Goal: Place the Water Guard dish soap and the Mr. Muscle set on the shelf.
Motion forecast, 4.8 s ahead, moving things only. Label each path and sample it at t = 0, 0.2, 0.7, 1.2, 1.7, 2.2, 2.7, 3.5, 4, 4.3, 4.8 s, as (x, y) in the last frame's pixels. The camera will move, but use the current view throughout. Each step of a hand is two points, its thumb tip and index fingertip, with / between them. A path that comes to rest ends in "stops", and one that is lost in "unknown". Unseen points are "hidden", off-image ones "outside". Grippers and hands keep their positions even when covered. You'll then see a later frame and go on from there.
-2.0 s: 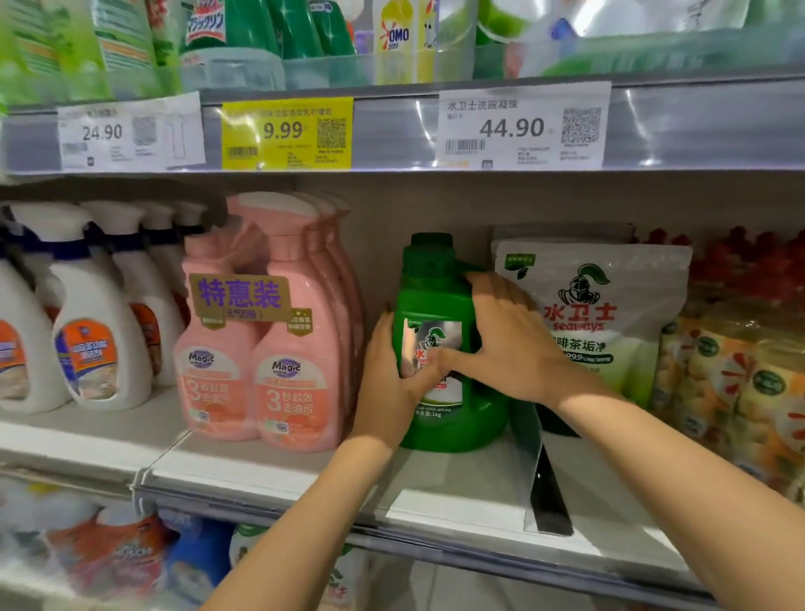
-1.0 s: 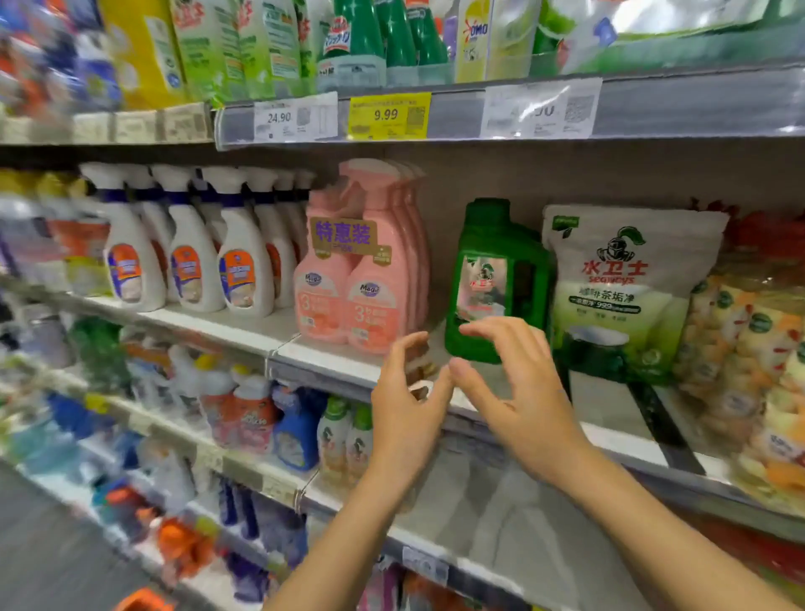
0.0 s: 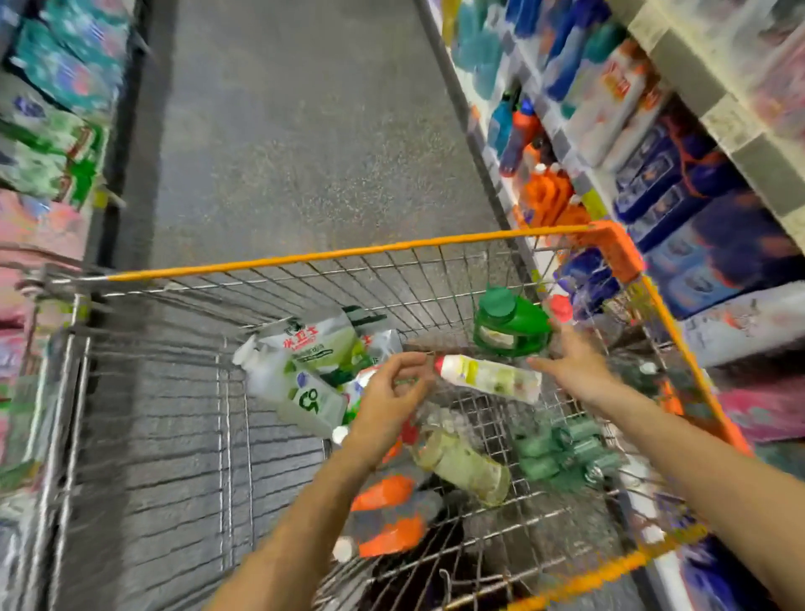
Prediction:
green Water Guard detergent jug: (511, 325) (511, 325) (481, 338) (538, 374) outside hidden hidden hidden hidden hidden hidden
left hand: (431, 378)/(430, 363) (433, 367)/(433, 352) (442, 390)/(437, 364) (502, 432)/(498, 404) outside unknown
right hand: (528, 363)/(537, 323) (501, 357)/(521, 317) (473, 358)/(498, 324) (603, 434)/(617, 335) unknown

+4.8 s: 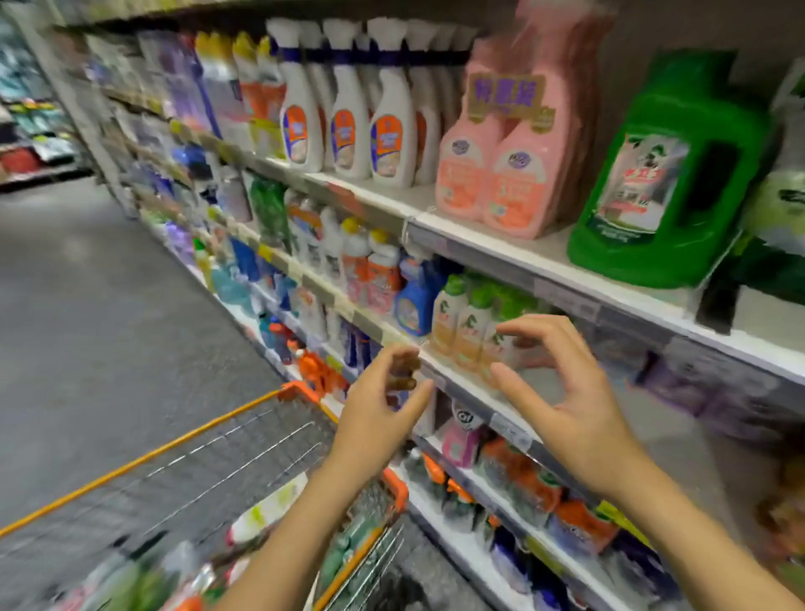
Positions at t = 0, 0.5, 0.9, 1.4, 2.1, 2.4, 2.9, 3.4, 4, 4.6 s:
Mr. Muscle spray twin pack: outside outside outside outside outside outside outside (177, 586) (446, 534) (553, 404)
left hand: (432, 384)/(426, 358) outside outside outside outside outside outside (112, 580)/(132, 581) (411, 499)/(418, 488) (531, 425)/(519, 377)
right hand: (493, 366)/(488, 335) (151, 587)/(138, 567) outside outside outside/(100, 604) (52, 593)/(50, 551) outside/(122, 592) (209, 582)/(215, 551) (475, 542)/(488, 503) (556, 435)/(576, 420)

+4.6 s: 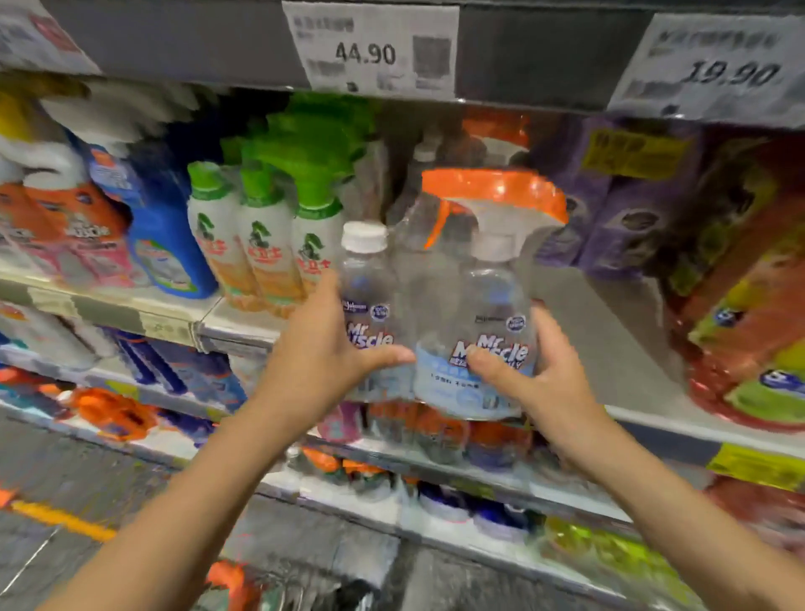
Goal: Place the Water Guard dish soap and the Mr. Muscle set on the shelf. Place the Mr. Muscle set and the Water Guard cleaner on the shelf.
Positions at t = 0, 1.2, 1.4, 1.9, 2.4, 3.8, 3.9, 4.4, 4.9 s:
Mr. Muscle spray twin pack: (440, 309) (464, 261) (464, 246) (457, 225) (455, 220) hidden hidden hidden hidden
left hand: (418, 357)/(372, 286) (432, 297)/(383, 257) (428, 308)/(387, 254) (432, 313)/(402, 266) (431, 313)/(418, 279) outside outside outside outside
right hand: (462, 357)/(483, 318) (485, 304)/(501, 261) (483, 292)/(502, 248) (481, 267)/(498, 231) (464, 250)/(499, 234) outside outside outside outside

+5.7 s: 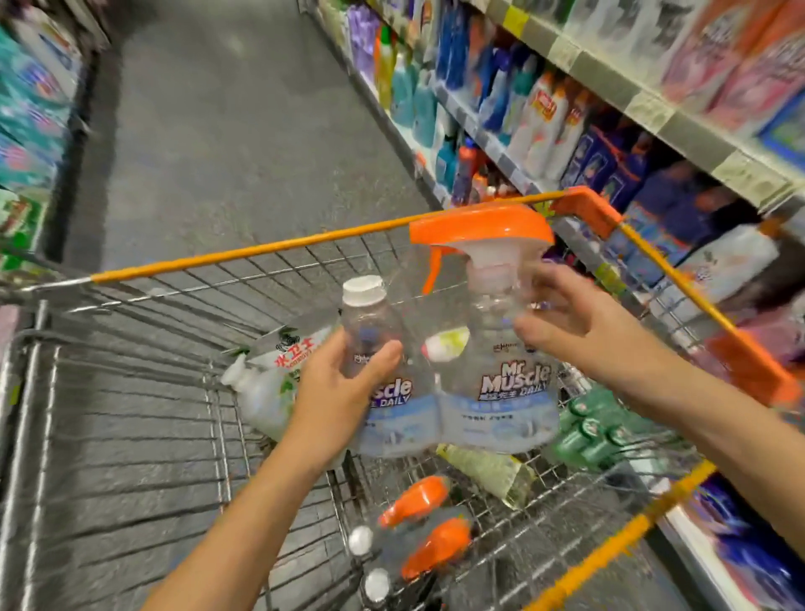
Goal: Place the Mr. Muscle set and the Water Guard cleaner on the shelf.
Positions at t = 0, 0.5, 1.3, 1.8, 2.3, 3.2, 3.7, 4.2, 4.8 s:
Mr. Muscle spray twin pack: (450, 353) (675, 360) outside outside outside outside stops
left hand: (392, 346)/(397, 344) (585, 330)/(586, 339) outside outside outside outside outside outside (426, 470)/(412, 446)
right hand: (501, 321)/(497, 282) (770, 399)/(718, 335) outside outside outside outside outside outside (548, 424)/(558, 384)

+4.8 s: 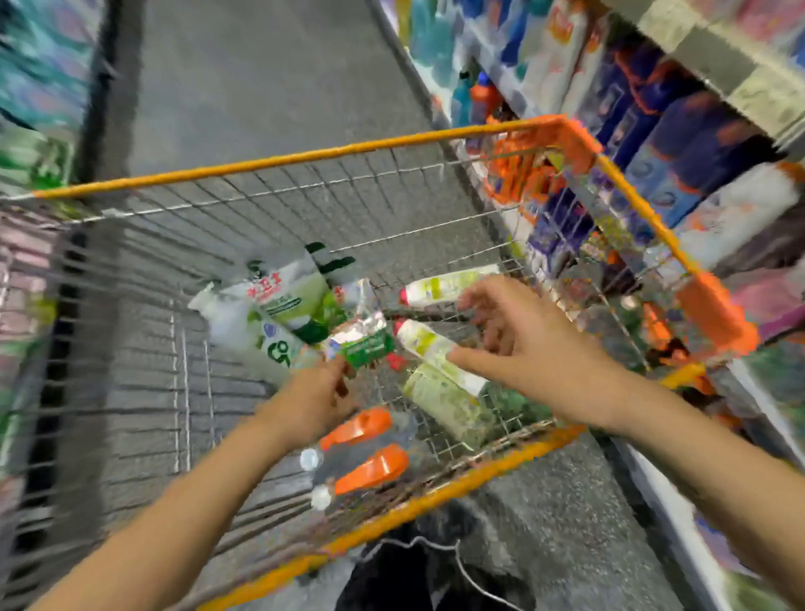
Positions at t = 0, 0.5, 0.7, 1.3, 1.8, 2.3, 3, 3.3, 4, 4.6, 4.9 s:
Mr. Muscle spray twin pack: (356, 435) (356, 435) (348, 451) (338, 420) (312, 321) (358, 300) (563, 307) outside outside outside outside
left hand: (358, 401)/(350, 378) (310, 486)/(319, 439) (314, 482)/(321, 441) (313, 449)/(312, 433) (222, 278)/(248, 294) (260, 253)/(281, 268) (505, 270)/(512, 290) outside outside outside outside
right hand: (441, 350)/(457, 312) (357, 436)/(330, 392) (376, 439)/(349, 415) (347, 413)/(345, 395) (336, 251)/(363, 221) (396, 235)/(380, 282) (679, 330)/(663, 273) outside outside outside outside

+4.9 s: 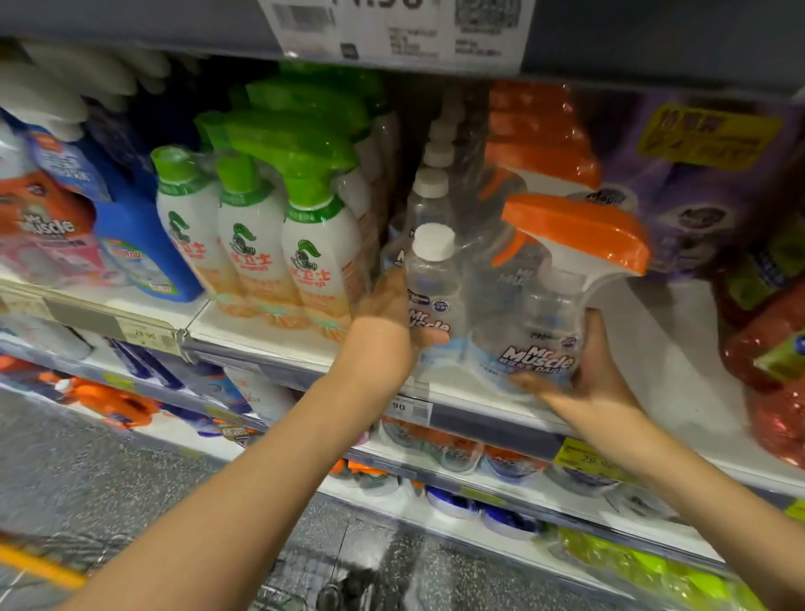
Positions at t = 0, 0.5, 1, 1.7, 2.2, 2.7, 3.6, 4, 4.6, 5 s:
Mr. Muscle spray twin pack: (497, 309) (489, 276) (484, 271) (460, 247) (460, 247) hidden hidden hidden hidden hidden
left hand: (427, 326)/(415, 271) (436, 299)/(400, 245) (435, 296)/(400, 252) (410, 393)/(404, 380) outside outside outside outside unknown
right hand: (503, 374)/(543, 316) (500, 332)/(542, 289) (497, 331)/(541, 294) (542, 377)/(552, 361) outside outside outside outside outside outside

